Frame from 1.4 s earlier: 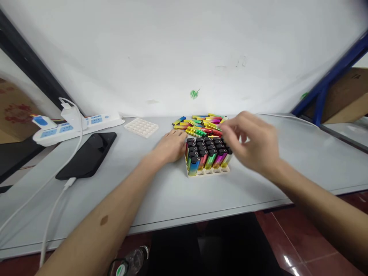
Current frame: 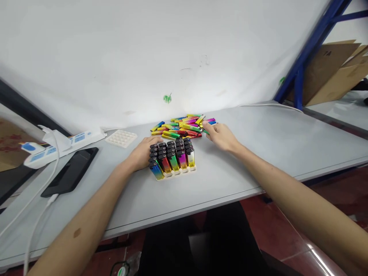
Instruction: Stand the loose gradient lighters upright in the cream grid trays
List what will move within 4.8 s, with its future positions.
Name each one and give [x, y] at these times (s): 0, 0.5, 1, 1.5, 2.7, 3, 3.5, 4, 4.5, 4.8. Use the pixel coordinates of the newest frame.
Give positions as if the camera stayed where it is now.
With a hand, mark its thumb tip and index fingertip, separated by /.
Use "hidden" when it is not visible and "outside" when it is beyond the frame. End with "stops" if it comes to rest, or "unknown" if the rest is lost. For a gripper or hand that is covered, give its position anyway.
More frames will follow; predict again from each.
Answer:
green-yellow gradient lighter: [206, 131] [206, 134] [206, 133] [203, 135] [171, 153] [166, 170] stops
white-yellow gradient lighter: [207, 129] [207, 129] [207, 129] [207, 129] [207, 129] [207, 129] [207, 129] [207, 129] [214, 128] [214, 129]
right hand: [202, 122]/[216, 137] [204, 128]/[214, 138] [204, 126]/[214, 138] [200, 126]/[212, 142] [165, 156]/[174, 147] [156, 181]/[163, 171] [157, 174]/[169, 168] [199, 120]/[199, 122] [222, 131]/[221, 126] [221, 132]/[222, 129]

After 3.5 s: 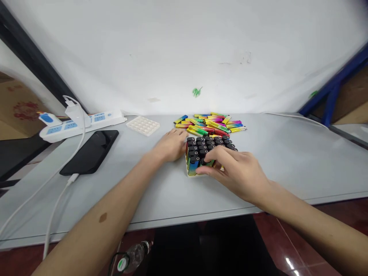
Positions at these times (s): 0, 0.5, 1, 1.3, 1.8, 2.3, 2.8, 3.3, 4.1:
white-yellow gradient lighter: [239, 129] [239, 129] [242, 130] [244, 130] [244, 130] [258, 130] [250, 124] [249, 129] [246, 131]
right hand: [198, 168]/[208, 164] [240, 118]/[236, 121] [248, 134]/[246, 129] [247, 135]/[247, 132] [248, 136]/[246, 133] [246, 117]/[246, 122] [248, 116]/[235, 125] [244, 122]/[246, 135] [245, 123]/[248, 135]

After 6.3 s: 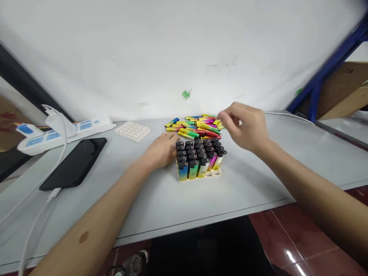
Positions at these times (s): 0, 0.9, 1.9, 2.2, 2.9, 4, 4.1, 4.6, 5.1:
blue-yellow gradient lighter: hidden [229, 130] [224, 133] [225, 135] [235, 123] [227, 132] [228, 131] [231, 128] [216, 162]
right hand: [222, 115]/[220, 125] [235, 132]/[234, 128] [232, 138]/[222, 127] [229, 138]/[222, 133] [234, 124]/[232, 128] [228, 124]/[235, 138] [229, 121]/[232, 138] [236, 115]/[239, 126] [220, 160]/[223, 150]

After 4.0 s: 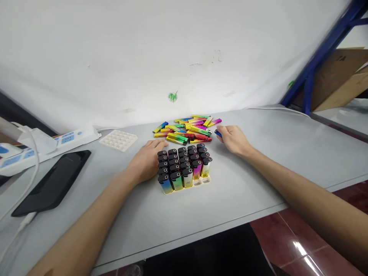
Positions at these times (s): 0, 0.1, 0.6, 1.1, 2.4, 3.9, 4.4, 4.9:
blue-yellow gradient lighter: [219, 133] [219, 132] [220, 130] [204, 170] [198, 176] stops
red-yellow gradient lighter: [200, 136] [200, 136] [200, 136] [200, 136] [202, 137] [224, 135] [221, 142] [214, 161]
right hand: [217, 126]/[225, 140] [218, 122]/[223, 140] [222, 117]/[226, 128] [201, 172]/[206, 160] [208, 140]/[209, 138] [221, 124]/[227, 139] [213, 131]/[215, 141] [220, 155]/[218, 147]

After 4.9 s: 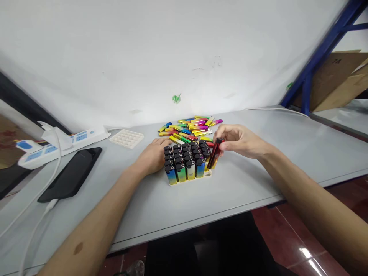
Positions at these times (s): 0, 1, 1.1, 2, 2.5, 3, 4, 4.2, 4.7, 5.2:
cream grid tray filled with lighters: [189, 173] [189, 173] [189, 173] [171, 172] [126, 181] [127, 160] [132, 148] stops
cream grid tray: [127, 139] [127, 139] [127, 139] [127, 139] [123, 138] [158, 116] [193, 161] [193, 163] [189, 163] [189, 163]
red-yellow gradient lighter: [214, 154] [210, 165] [210, 166] [187, 165] [139, 172] [138, 150] [145, 139] stops
left hand: [171, 156]/[175, 148] [168, 138]/[172, 138] [165, 134]/[170, 134] [197, 166]/[183, 151] [152, 171]/[139, 158] [150, 150]/[140, 141] [196, 163]/[191, 162] [195, 158]/[193, 159] [169, 146]/[168, 148] [167, 144]/[165, 146]
right hand: [219, 149]/[218, 142] [213, 166]/[210, 155] [212, 159]/[209, 152] [189, 139]/[194, 146] [132, 145]/[132, 143] [172, 125]/[170, 127] [210, 137]/[213, 142] [215, 142]/[218, 140] [220, 143]/[221, 141] [220, 144]/[217, 140]

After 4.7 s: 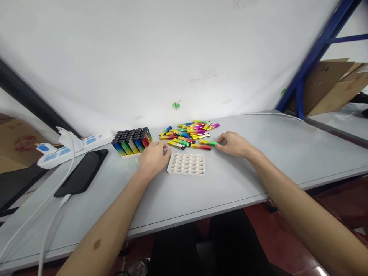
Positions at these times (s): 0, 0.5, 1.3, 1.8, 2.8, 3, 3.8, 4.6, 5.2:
cream grid tray: [186, 164] [186, 164] [186, 164] [186, 164] [187, 164] [192, 166] [210, 169] [205, 167] [205, 167]
green-yellow gradient lighter: [209, 143] [209, 142] [215, 134] [215, 138] [216, 138] [211, 138] [193, 154] [188, 153] [188, 153]
red-yellow gradient lighter: [201, 146] [201, 146] [201, 146] [201, 146] [201, 146] [201, 146] hidden [215, 136] [215, 135]
left hand: [169, 148]/[168, 151] [167, 147]/[165, 149] [186, 156]/[182, 153] [186, 155]/[182, 153] [180, 177]/[176, 155] [183, 179]/[177, 158] [205, 184]/[193, 164] [197, 181]/[185, 164] [198, 183]/[185, 165]
right hand: [217, 146]/[218, 144] [216, 146]/[214, 143] [209, 135]/[211, 132] [213, 131]/[221, 144] [216, 130]/[219, 144] [209, 134]/[209, 142] [193, 151]/[196, 153] [209, 130]/[210, 132] [212, 126]/[213, 140]

